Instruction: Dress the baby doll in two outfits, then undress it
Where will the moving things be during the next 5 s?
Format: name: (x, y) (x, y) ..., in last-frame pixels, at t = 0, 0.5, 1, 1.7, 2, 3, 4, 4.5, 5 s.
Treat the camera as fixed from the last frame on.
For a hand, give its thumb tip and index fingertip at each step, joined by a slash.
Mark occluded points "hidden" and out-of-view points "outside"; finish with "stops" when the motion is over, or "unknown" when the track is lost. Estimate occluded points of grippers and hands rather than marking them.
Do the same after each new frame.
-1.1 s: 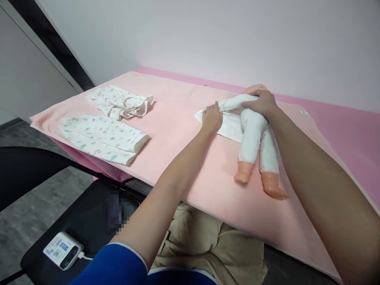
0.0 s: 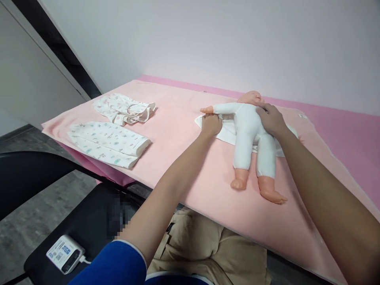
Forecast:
baby doll with white cloth body: (252, 127) (252, 127) (251, 131) (245, 128) (242, 126) (245, 128) outside outside outside
white baby shirt with green print: (229, 131) (257, 137) (256, 138) (250, 137) (246, 136) (253, 135) stops
left hand: (219, 117)/(217, 115) (218, 102)/(214, 88) (269, 124)/(267, 118) (265, 117)/(262, 106) (256, 109)/(255, 100) (237, 106)/(233, 107) (374, 143)/(337, 132) outside (347, 166)/(338, 156)
right hand: (258, 110)/(255, 105) (269, 125)/(268, 119) (274, 125)/(269, 122) (283, 130)/(277, 123) (283, 133)/(282, 123) (265, 125)/(276, 128) outside unknown

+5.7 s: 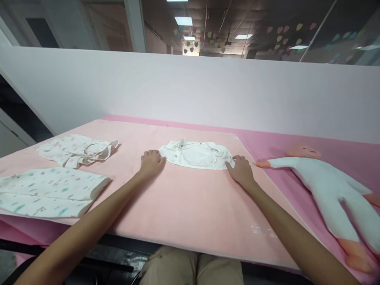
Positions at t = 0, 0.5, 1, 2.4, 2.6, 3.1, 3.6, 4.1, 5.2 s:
white baby shirt with green print: (196, 155) (199, 155) (203, 210) (200, 185) (200, 177) (204, 185) (201, 164) (197, 188) (37, 187)
left hand: (165, 157)/(161, 154) (165, 153)/(163, 154) (176, 250)/(181, 235) (193, 155)/(181, 150) (195, 156)/(176, 143) (200, 111)/(179, 110) (195, 151)/(180, 140) (217, 147)/(208, 147) unknown
right hand: (228, 162)/(233, 160) (229, 162)/(234, 167) (235, 238)/(233, 234) (221, 167)/(230, 164) (230, 158)/(242, 156) unknown

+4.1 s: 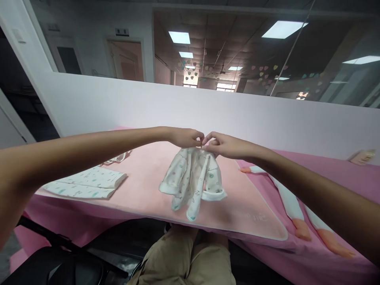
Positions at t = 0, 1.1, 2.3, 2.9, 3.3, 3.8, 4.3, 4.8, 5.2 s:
white baby shirt with green print: (194, 178) (75, 179) stops
white baby shirt with pink print: (119, 158) (119, 158) (117, 141) (176, 172) (180, 179) (173, 171) (182, 161) (196, 171) (193, 173)
right hand: (203, 149)/(204, 145) (213, 158)/(214, 160) (221, 170)/(224, 176) (218, 171)/(218, 174) (209, 174)/(209, 176) (172, 183)/(173, 182) (202, 148)/(201, 154) (224, 140)/(224, 147) (218, 169)/(220, 166)

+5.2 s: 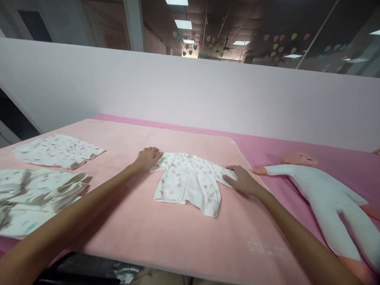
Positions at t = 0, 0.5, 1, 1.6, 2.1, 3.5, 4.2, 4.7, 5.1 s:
white baby shirt with pink print: (189, 180) (190, 184) (189, 182) (189, 180) (189, 179) (191, 175) stops
left hand: (162, 152)/(161, 151) (154, 161)/(150, 161) (148, 156)/(148, 154) (142, 156)/(139, 152) (144, 150)/(140, 149) (143, 148)/(142, 147) (144, 146)/(142, 146) (153, 152)/(152, 146) (183, 157)/(183, 158)
right hand: (224, 173)/(226, 167) (234, 171)/(236, 168) (239, 169)/(242, 166) (240, 172)/(243, 170) (243, 169)/(244, 171) (240, 157)/(241, 158) (239, 158)/(240, 158) (230, 161)/(229, 155) (213, 191)/(220, 192)

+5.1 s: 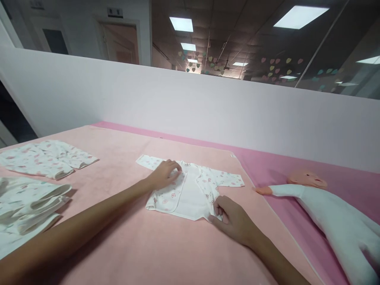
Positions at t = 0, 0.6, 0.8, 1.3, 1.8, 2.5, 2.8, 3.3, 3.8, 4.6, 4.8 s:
left hand: (180, 171)/(180, 172) (202, 173)/(195, 174) (201, 167)/(196, 170) (196, 163)/(193, 166) (196, 172)/(192, 171) (196, 171)/(193, 171) (197, 168)/(187, 170) (196, 168)/(186, 172) (196, 169)/(190, 173) (205, 177)/(210, 173) (205, 179)/(208, 170)
right hand: (212, 215)/(220, 216) (220, 208)/(223, 211) (219, 213)/(221, 211) (207, 217)/(200, 210) (211, 212)/(208, 216) (210, 217)/(210, 219) (189, 211)/(198, 215) (189, 204)/(191, 212) (184, 195)/(191, 207) (232, 200)/(243, 208) (232, 200)/(236, 201)

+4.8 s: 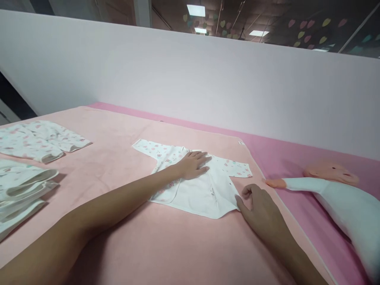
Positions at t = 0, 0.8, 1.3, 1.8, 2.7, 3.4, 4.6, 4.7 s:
white baby shirt with pink print: (193, 184) (192, 185) (187, 178) (186, 176) (189, 178) (186, 181) (181, 180) (182, 179)
left hand: (209, 168)/(212, 158) (206, 168)/(209, 156) (184, 158)/(177, 158) (190, 164)/(179, 159) (186, 154)/(182, 158) (186, 155)/(183, 159) (171, 145)/(165, 149) (167, 143)/(162, 147)
right hand: (239, 194)/(243, 195) (209, 220)/(205, 191) (173, 189)/(181, 198) (176, 188)/(183, 193) (180, 188)/(192, 194) (142, 218)/(140, 191) (137, 166)/(146, 174) (131, 158)/(140, 166)

